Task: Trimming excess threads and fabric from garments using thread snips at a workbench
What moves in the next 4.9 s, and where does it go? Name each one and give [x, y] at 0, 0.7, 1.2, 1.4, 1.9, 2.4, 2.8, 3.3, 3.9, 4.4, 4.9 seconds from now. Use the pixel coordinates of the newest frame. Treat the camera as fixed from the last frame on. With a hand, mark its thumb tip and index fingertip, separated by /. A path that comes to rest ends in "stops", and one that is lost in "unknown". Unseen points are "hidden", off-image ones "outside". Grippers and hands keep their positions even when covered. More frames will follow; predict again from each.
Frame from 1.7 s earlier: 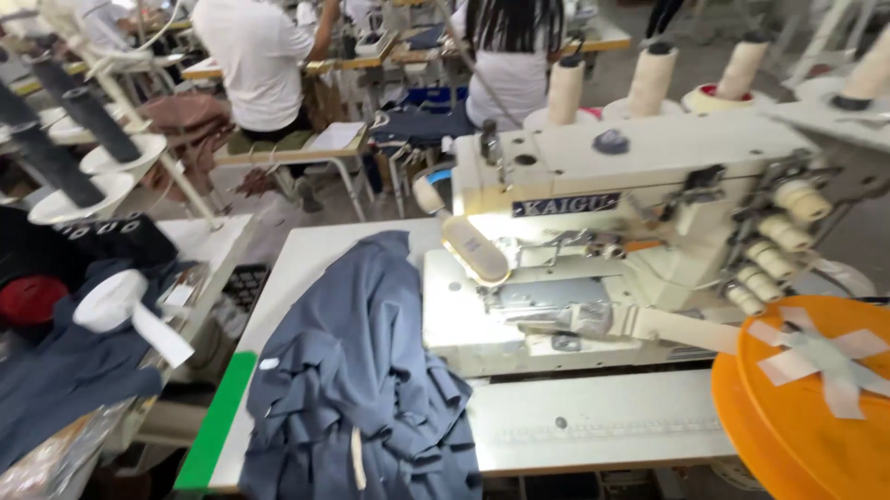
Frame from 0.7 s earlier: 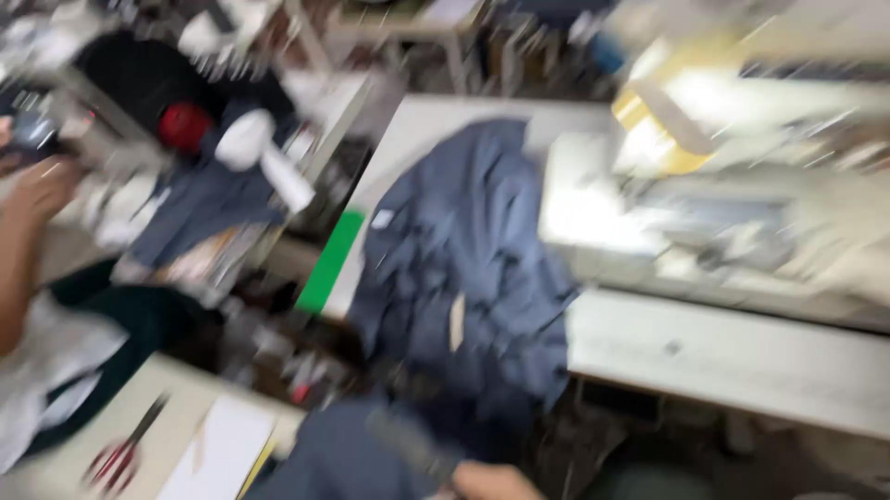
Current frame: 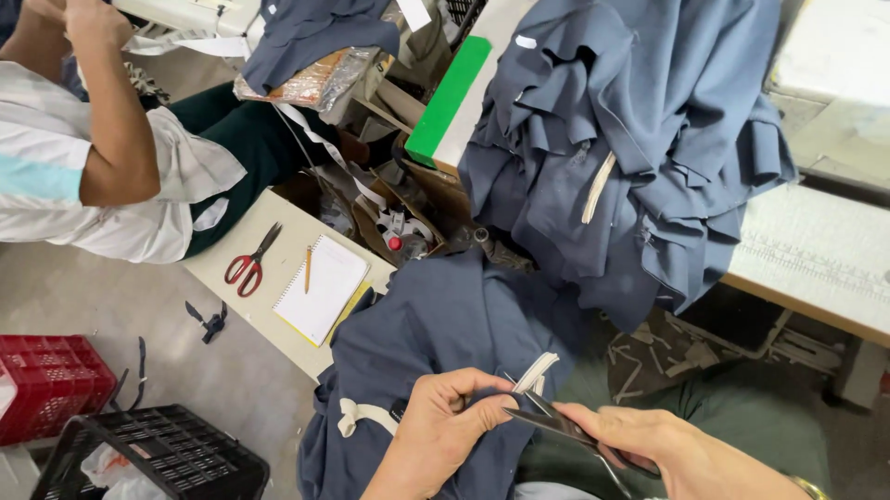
black-handled metal scissors: [581, 436] [587, 444] [590, 439] [627, 403] [605, 457] [599, 451] [597, 452] [595, 314] [594, 138] [557, 320] [521, 406]
blue garment with cream trim: [438, 361] [438, 357] [445, 356] [443, 358] [442, 362] [444, 359] [442, 353] [541, 258] [616, 179] [668, 168] [668, 168]
blue garment with cream trim: hidden hidden hidden hidden hidden hidden hidden hidden [407, 418] [412, 423] [422, 399]
left hand: [516, 403]/[518, 394] [528, 421]/[525, 424] [532, 421]/[533, 416] [532, 445]/[535, 427] [533, 420]/[534, 422] [546, 427]/[546, 426] [546, 429]/[544, 433] [350, 443]/[312, 370] [476, 455]/[452, 434] [281, 490]/[341, 400] [386, 475]/[394, 475]
right hand: [598, 493]/[545, 410] outside/[548, 432] [588, 451]/[556, 426] [635, 478]/[596, 387] outside/[577, 432] outside/[556, 421] outside/[570, 429] [584, 217]/[528, 183] [557, 184]/[587, 144] [561, 368]/[548, 329] [527, 454]/[534, 425]

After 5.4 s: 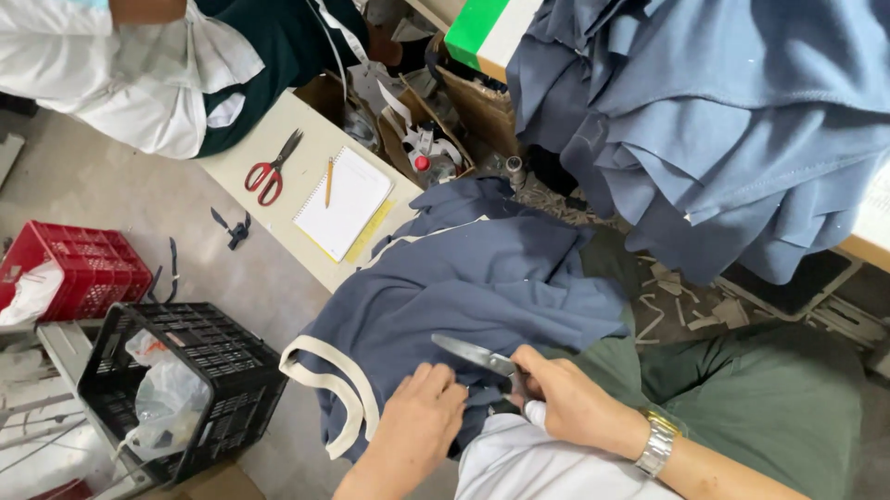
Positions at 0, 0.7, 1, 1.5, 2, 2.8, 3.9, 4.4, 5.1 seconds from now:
black-handled metal scissors: [503, 367] [621, 279] [658, 327] [638, 389] [626, 382] [610, 400] hidden [687, 413] [641, 393]
blue garment with cream trim: [452, 326] [466, 322] [458, 300] [474, 296] [477, 295] [495, 288] hidden [489, 292] [498, 287]
left hand: [463, 406]/[460, 399] [562, 368]/[564, 367] [541, 337]/[544, 330] [555, 339]/[557, 340] [560, 354]/[567, 350] [574, 364]/[569, 375] unknown
right hand: [517, 400]/[515, 382] [601, 346]/[614, 331] [655, 423]/[637, 306] [652, 460]/[597, 352] [622, 450]/[587, 346] [617, 481]/[590, 378] unknown

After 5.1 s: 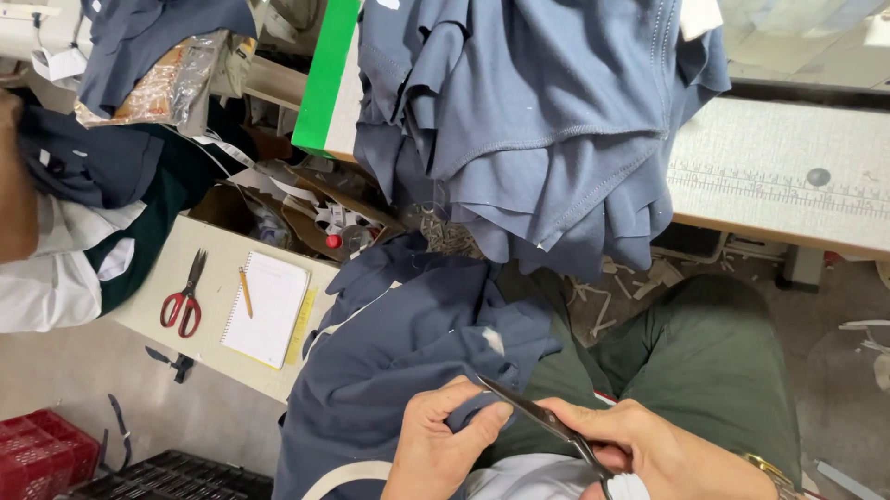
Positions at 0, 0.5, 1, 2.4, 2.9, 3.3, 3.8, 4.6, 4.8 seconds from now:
black-handled metal scissors: [559, 428] [545, 381] hidden [546, 326] [542, 376] [519, 391] [540, 374] [558, 392] [535, 387]
blue garment with cream trim: [403, 368] [388, 409] [482, 365] [447, 373] [400, 376] [402, 369] [416, 373] [433, 376] [431, 376]
left hand: [506, 408]/[494, 426] [547, 431]/[545, 411] [418, 478]/[406, 442] [402, 401]/[420, 372] [420, 438]/[432, 426] [464, 446]/[452, 417] [506, 450]/[511, 418] [525, 454]/[521, 456] [525, 489]/[518, 430]
right hand: [566, 494]/[515, 415] [557, 443]/[540, 368] [682, 306]/[697, 251] [517, 435]/[510, 349] [549, 447]/[519, 377] [539, 478]/[507, 402] [524, 430]/[521, 394] [563, 449]/[553, 418] [543, 438]/[541, 418]

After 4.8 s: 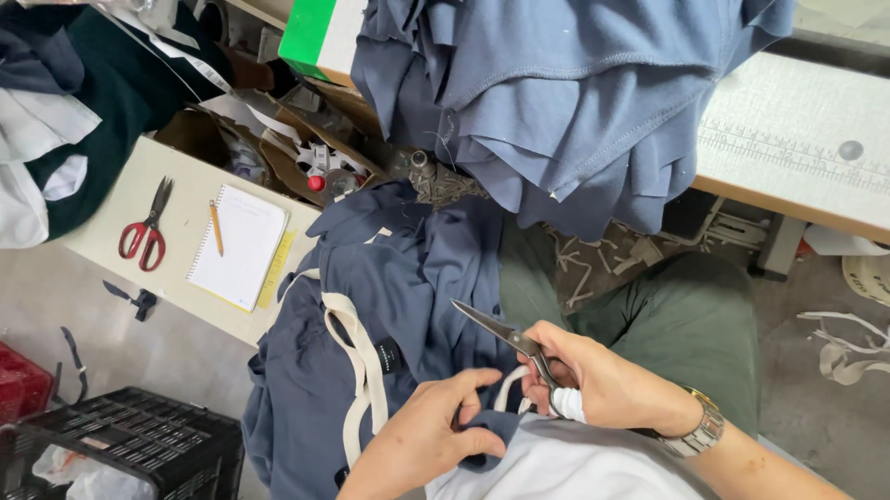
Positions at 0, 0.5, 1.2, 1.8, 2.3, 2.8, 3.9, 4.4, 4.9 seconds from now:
black-handled metal scissors: [526, 346] [581, 393] [542, 412] [545, 416] [551, 424] [590, 369] [578, 380] [605, 20] outside
blue garment with cream trim: [417, 326] [416, 326] [420, 329] [422, 327] [423, 324] [422, 322] [431, 312] [480, 187] [516, 85]
blue garment with cream trim: [295, 410] [295, 410] [295, 410] [295, 410] [295, 410] [295, 410] [295, 410] [295, 410] [319, 396]
left hand: [506, 445]/[504, 387] [483, 390]/[487, 379] [499, 406]/[503, 405] [503, 414]/[503, 417] [501, 418]/[491, 428] [497, 410]/[495, 390] [511, 395]/[514, 398] [472, 435]/[436, 404] [365, 442]/[358, 441]
right hand: [529, 396]/[530, 376] [614, 469]/[552, 370] [566, 487]/[518, 382] [575, 492]/[520, 391] [583, 492]/[521, 398] [602, 467]/[560, 350] [571, 454]/[540, 362] [528, 139]/[579, 77] outside

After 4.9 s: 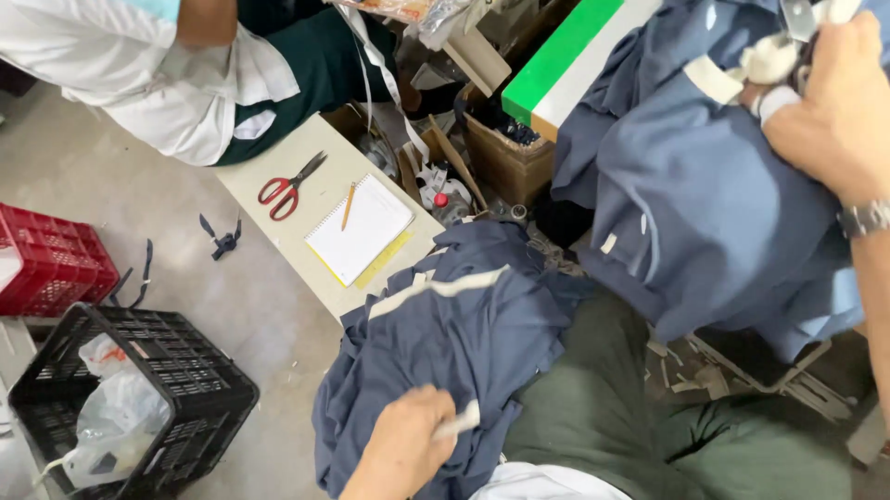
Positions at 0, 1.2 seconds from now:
black-handled metal scissors: [798, 31] [592, 341]
blue garment with cream trim: [702, 181] [771, 169]
blue garment with cream trim: [424, 382] [460, 379]
left hand: [444, 441]/[442, 437] [532, 383]/[534, 394]
right hand: [755, 71]/[796, 59] [571, 395]/[572, 364]

